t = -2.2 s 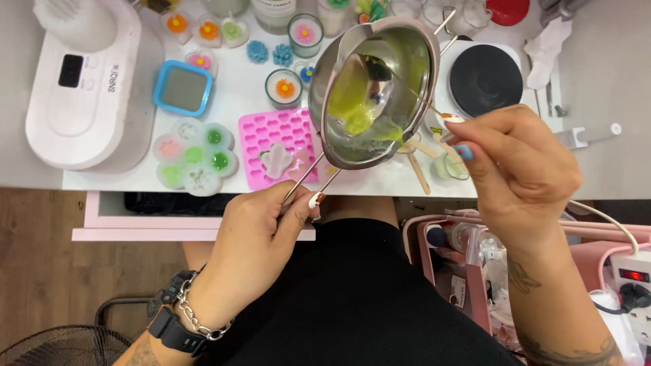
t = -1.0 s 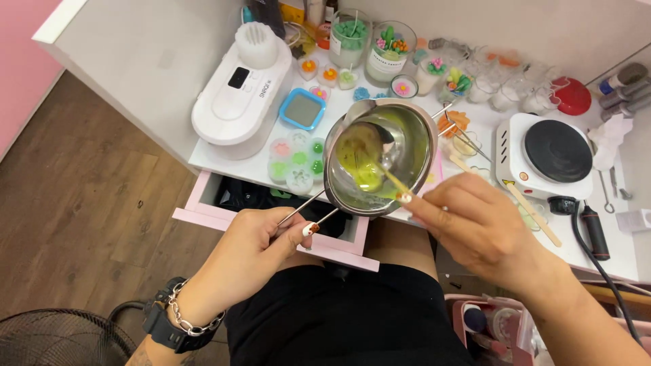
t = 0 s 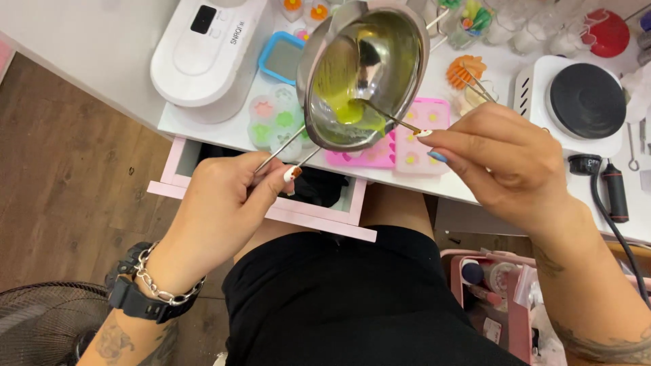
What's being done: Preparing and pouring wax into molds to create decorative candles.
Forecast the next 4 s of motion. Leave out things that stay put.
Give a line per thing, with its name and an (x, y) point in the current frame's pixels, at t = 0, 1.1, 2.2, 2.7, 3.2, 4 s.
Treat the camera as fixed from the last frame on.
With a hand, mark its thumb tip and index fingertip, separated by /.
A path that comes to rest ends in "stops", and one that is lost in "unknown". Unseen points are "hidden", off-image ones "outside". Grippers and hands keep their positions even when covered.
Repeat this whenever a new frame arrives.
steel melting pot with wire handle: (363, 76) (352, 102) (353, 106) (354, 109) (358, 114) (356, 116)
long gold spoon: (404, 124) (392, 117) (397, 116) (398, 118) (399, 140) (388, 140)
right hand: (438, 144)/(431, 128) (425, 135)/(417, 127) (425, 134)/(419, 126) (430, 133)/(422, 129) (419, 160)/(417, 152) (415, 156)/(409, 152)

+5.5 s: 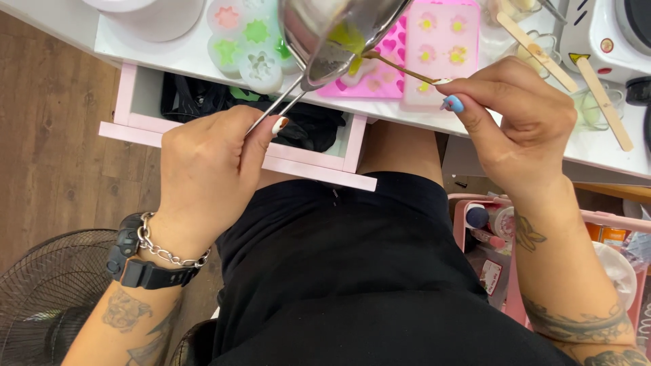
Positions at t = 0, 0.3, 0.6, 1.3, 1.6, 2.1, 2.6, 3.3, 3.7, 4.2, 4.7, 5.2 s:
steel melting pot with wire handle: (339, 33) (317, 20) (312, 14) (292, 6) (289, 4) (292, 6) (298, 8) (305, 11) (305, 13) (301, 12) (303, 14) (306, 15)
long gold spoon: (419, 76) (427, 78) (442, 76) (415, 57) (396, 73) (389, 69) (396, 56) (421, 17) outside (452, 2) outside (379, 65)
left hand: (276, 120)/(259, 131) (267, 119)/(271, 131) (275, 118)/(284, 144) (260, 122)/(274, 151) (260, 128)/(274, 153) (262, 129)/(277, 154) (265, 128)/(280, 153) (271, 129)/(285, 153) (271, 130)/(286, 154) (270, 127)/(284, 150) (271, 124)/(287, 148) (273, 122)/(288, 149)
right hand: (452, 96)/(449, 88) (464, 93)/(460, 83) (485, 81)/(471, 77) (451, 65)/(447, 58) (434, 79)/(429, 70) (429, 69)/(419, 63) (429, 68)/(424, 64) outside/(454, 6) outside outside outside (397, 54)/(403, 60)

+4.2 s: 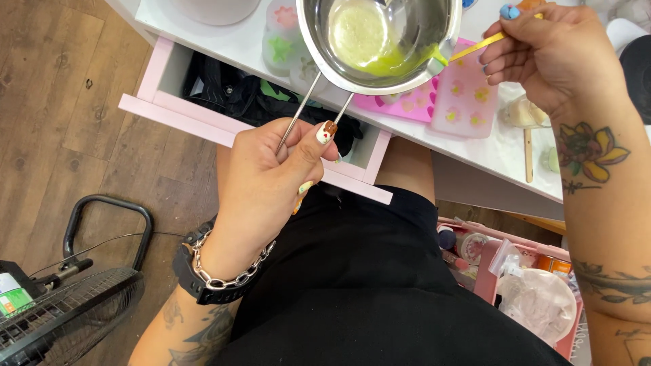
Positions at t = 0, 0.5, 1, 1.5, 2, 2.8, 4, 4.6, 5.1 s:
long gold spoon: (478, 46) (487, 38) (437, 89) (473, 61) (483, 52) (470, 81) (465, 86) (477, 91) (473, 82)
right hand: (510, 15)/(497, 38) (518, 3)/(499, 27) (456, 82)/(460, 88) (513, 45)/(504, 56) (516, 29)/(500, 45) (516, 78)/(509, 84) (509, 81)/(507, 86) (515, 81)/(510, 85) (517, 73)/(510, 78)

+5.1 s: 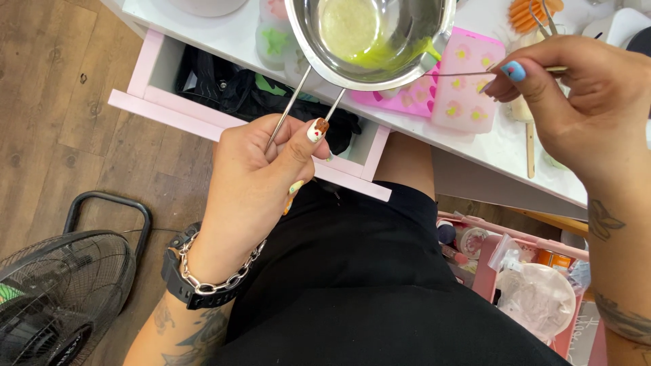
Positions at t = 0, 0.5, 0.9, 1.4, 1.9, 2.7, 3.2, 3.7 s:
steel melting pot with wire handle: (369, 28) (361, 28) (355, 28) (351, 32) (352, 33) (354, 31) (357, 19) outside
long gold spoon: (473, 73) (490, 61) (494, 52) (463, 69) (425, 79) (426, 83) (541, 66) outside
left hand: (316, 127)/(321, 153) (312, 130)/(318, 154) (310, 131)/(316, 156) (308, 134)/(313, 159) (307, 133)/(313, 156) (309, 130)/(314, 154) (310, 131)/(317, 156) (473, 102)/(456, 138)
right hand: (520, 63)/(512, 69) (542, 39)/(529, 57) (546, 36)/(530, 54) (495, 53)/(487, 64) (446, 69)/(449, 77) (453, 75)/(457, 81) (587, 88)/(573, 81) outside

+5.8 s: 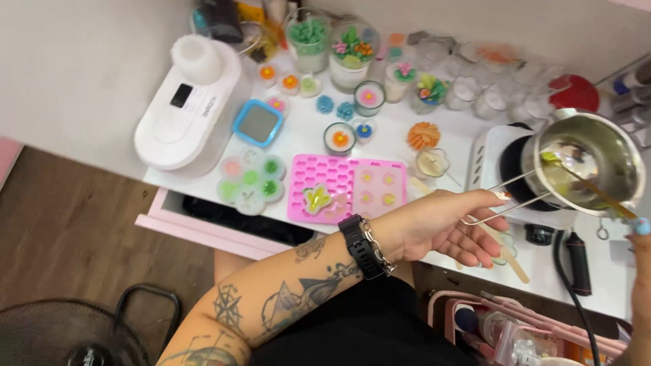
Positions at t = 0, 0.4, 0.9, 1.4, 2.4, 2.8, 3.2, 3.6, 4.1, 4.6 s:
steel melting pot with wire handle: (588, 163) (574, 120) stops
glass jar with white candle: (309, 43) (309, 43) (309, 43) (333, 26) outside outside outside outside (599, 158) (273, 14)
pile of green wax pieces: (307, 32) (307, 32) (307, 32) (332, 20) outside outside (597, 142) (550, 139) stops
left hand: (495, 195)/(500, 228) (450, 218)/(453, 240) (311, 66)/(290, 7) (330, 57)/(324, 0) outside (626, 109)/(633, 74) (521, 141)/(528, 114) (505, 152)/(511, 124) (587, 230)/(575, 89) (314, 31)/outside

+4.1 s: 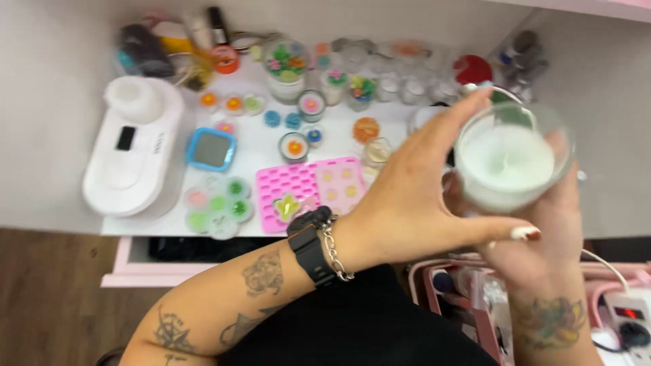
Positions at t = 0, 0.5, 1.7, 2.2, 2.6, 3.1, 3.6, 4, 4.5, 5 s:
glass jar with white candle: (512, 158) (193, 48) hidden (244, 63) stops
small green wax piece: hidden hidden hidden hidden hidden (357, 211) (291, 127) (241, 64) stops
left hand: (510, 228)/(480, 98) (237, 56)/(191, 20) unknown
right hand: (563, 139)/(499, 122) (429, 273)/(398, 233) (501, 128)/(496, 120) (470, 134)/(489, 129) (484, 134)/(506, 130) (365, 221)/(368, 195) (543, 174)/(538, 161) (525, 130)/(523, 114) (488, 136)/(487, 129) (409, 227)/(394, 199)

